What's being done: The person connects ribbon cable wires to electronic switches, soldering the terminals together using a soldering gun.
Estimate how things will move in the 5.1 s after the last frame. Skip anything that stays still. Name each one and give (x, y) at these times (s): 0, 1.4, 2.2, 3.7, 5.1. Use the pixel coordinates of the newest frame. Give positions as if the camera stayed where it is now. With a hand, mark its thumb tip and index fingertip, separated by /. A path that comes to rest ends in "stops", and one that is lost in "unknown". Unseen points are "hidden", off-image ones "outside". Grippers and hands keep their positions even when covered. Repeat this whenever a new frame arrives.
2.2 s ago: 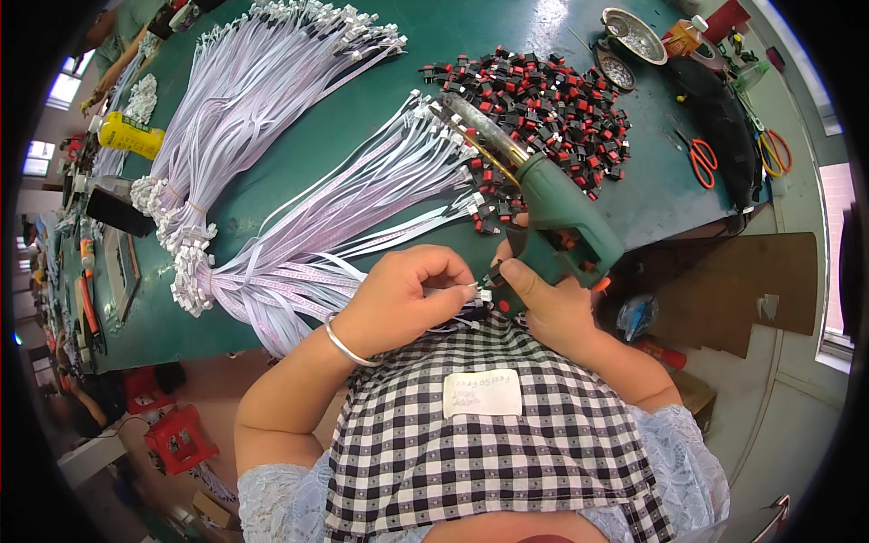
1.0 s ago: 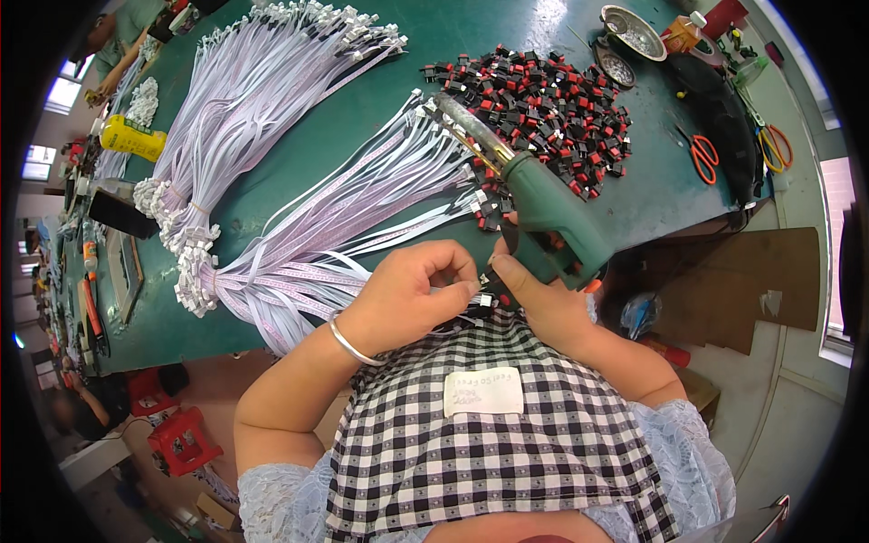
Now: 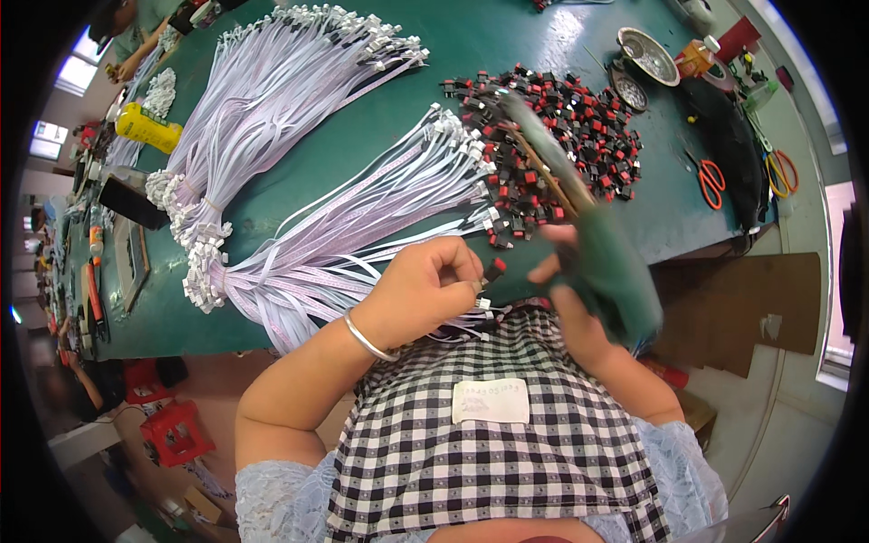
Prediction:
green soldering gun: (600, 244) (610, 340) (558, 226) (553, 245) (558, 231)
white ribbon cable: (477, 300) (476, 272) (469, 286) (455, 285) (473, 273)
black and red rocker switch: (497, 266) (491, 239) (505, 276) (496, 283) (505, 278)
left hand: (470, 293)/(468, 289) (471, 263)/(467, 261) (482, 310)/(484, 268) (471, 294)/(467, 280) (474, 281)/(469, 269)
right hand: (543, 285)/(556, 236) (580, 343)/(579, 313) (506, 278)/(508, 255) (502, 289)/(506, 264) (512, 279)/(515, 260)

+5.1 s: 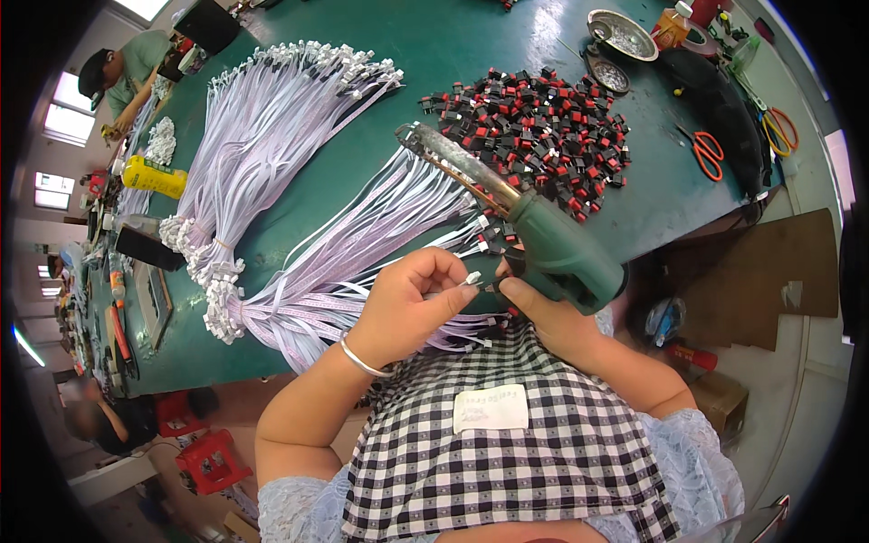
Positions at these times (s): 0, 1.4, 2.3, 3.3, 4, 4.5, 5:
green soldering gun: (543, 231) (576, 252) (604, 347) (556, 232) (543, 245) (548, 234) (658, 194)
white ribbon cable: (466, 282) (461, 271) (459, 260) (462, 294) (469, 292) (462, 293) (469, 351)
black and red rocker switch: (497, 284) (493, 262) (488, 248) (509, 285) (499, 293) (505, 303) (501, 352)
left hand: (467, 290)/(462, 279) (472, 281)/(466, 277) (470, 270)/(462, 265) (461, 308)/(461, 284) (477, 300)/(472, 300) (468, 300)/(471, 311) (468, 349)/(477, 330)
right hand: (503, 284)/(505, 265) (530, 287)/(536, 256) (573, 353)/(583, 327) (515, 292)/(518, 270) (503, 301)/(511, 279) (514, 287)/(511, 275) (627, 215)/(625, 182)

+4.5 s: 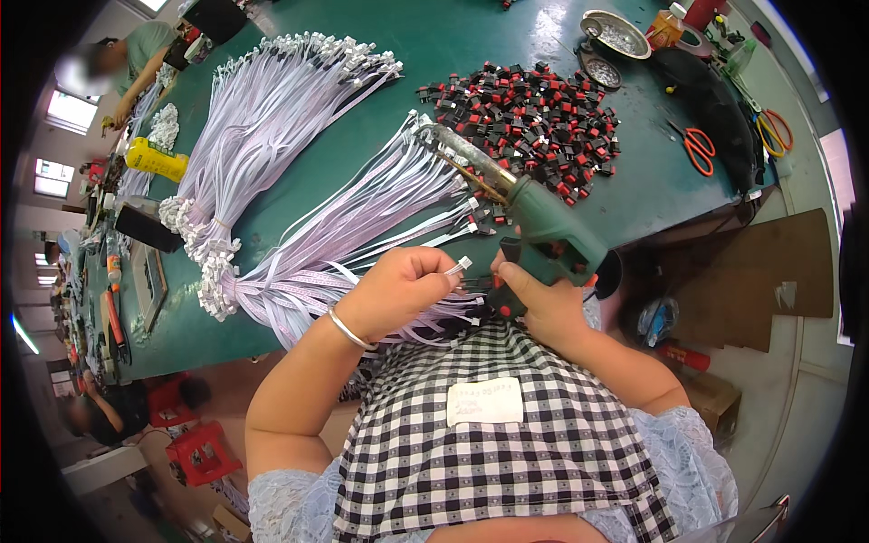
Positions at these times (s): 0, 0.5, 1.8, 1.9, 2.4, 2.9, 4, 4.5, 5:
green soldering gun: (538, 214) (647, 178) (654, 167) (664, 174) (607, 133) (598, 151) (541, 181) (534, 193) (533, 204)
white ribbon cable: (452, 270) (457, 326) hidden hidden hidden hidden hidden hidden hidden
black and red rocker switch: (494, 281) (489, 328) hidden hidden hidden hidden hidden hidden hidden
white ribbon cable: hidden hidden hidden hidden hidden (448, 237) (457, 275) (461, 279) (460, 292)
black and red rocker switch: hidden hidden hidden hidden (544, 202) (551, 220) (501, 246) (496, 258) (492, 259)
left hand: (457, 276)/(460, 289) (457, 324)/(465, 305) (493, 167)/(506, 150) (496, 164)/(510, 148) (529, 209)/(541, 189) (425, 249)/(426, 236) (452, 270)/(458, 266) (457, 277)/(457, 275) (451, 283)/(456, 278)
right hand: (503, 265)/(501, 255) (615, 198)/(615, 168) (617, 202)/(616, 193) (624, 209)/(622, 194) (548, 205)/(569, 143) (557, 226)/(561, 169) (516, 238)/(514, 206) (505, 258)/(507, 221) (499, 267)/(494, 230)

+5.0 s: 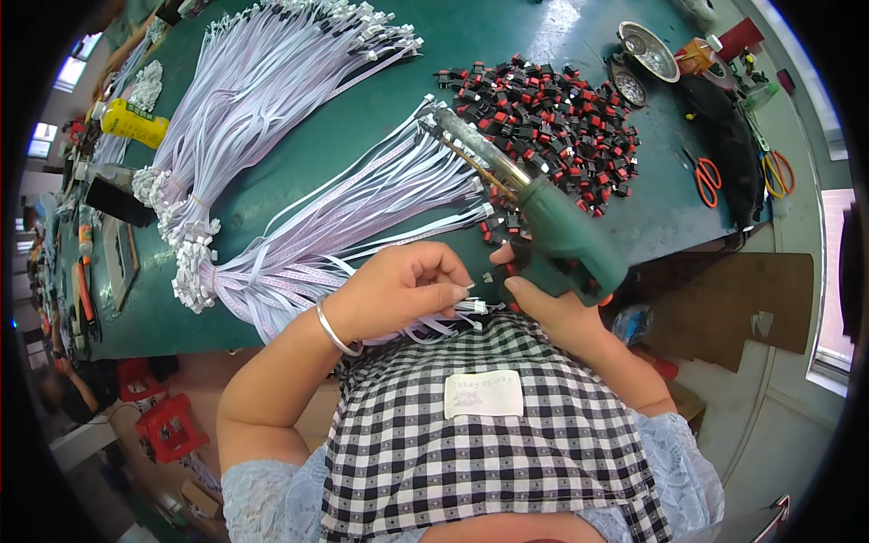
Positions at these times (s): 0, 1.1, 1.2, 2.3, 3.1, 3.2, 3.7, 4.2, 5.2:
green soldering gun: (554, 221) (553, 251) (552, 251) (533, 208) (593, 332) (589, 333) (581, 331) (595, 332) (544, 197)
white ribbon cable: (467, 304) (471, 300) (470, 300) (459, 259) (464, 238) (464, 239) (465, 241) (467, 239) (456, 277)
black and red rocker switch: (504, 273) (499, 279) (499, 279) (488, 242) (479, 219) (479, 220) (481, 223) (481, 222) (490, 263)
left hand: (459, 294)/(464, 289) (462, 298)/(463, 292) (463, 298)/(462, 292) (465, 261)/(458, 259) (458, 238)/(453, 239) (459, 239)/(454, 240) (460, 241)/(455, 242) (459, 238)/(454, 238) (480, 280)/(471, 254)
right hand: (510, 282)/(508, 242) (503, 292)/(515, 223) (503, 291)/(518, 219) (480, 269)/(506, 214) (585, 324)/(553, 317) (562, 333)/(535, 331) (571, 326)/(556, 328) (557, 348)/(562, 310) (497, 262)/(501, 241)

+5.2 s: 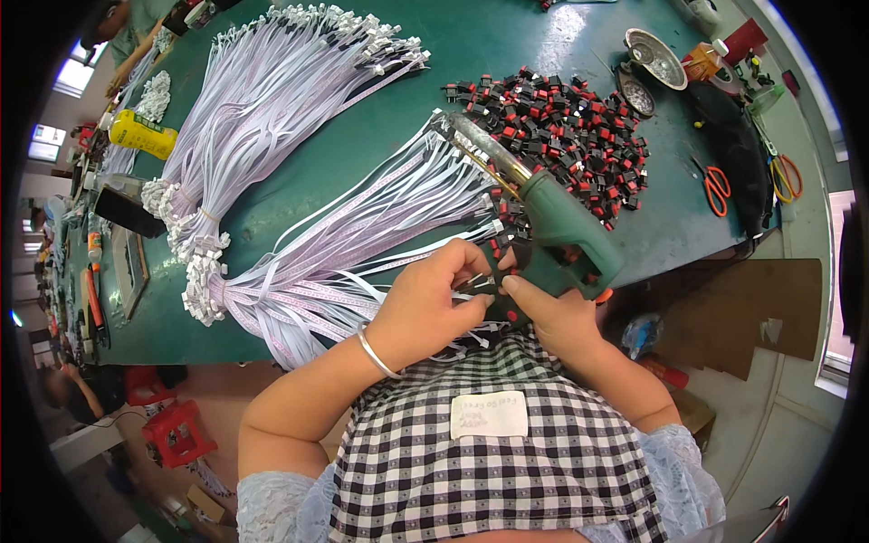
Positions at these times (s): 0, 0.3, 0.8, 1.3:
left hand: (490, 298)/(481, 272) (478, 298)/(466, 283) stops

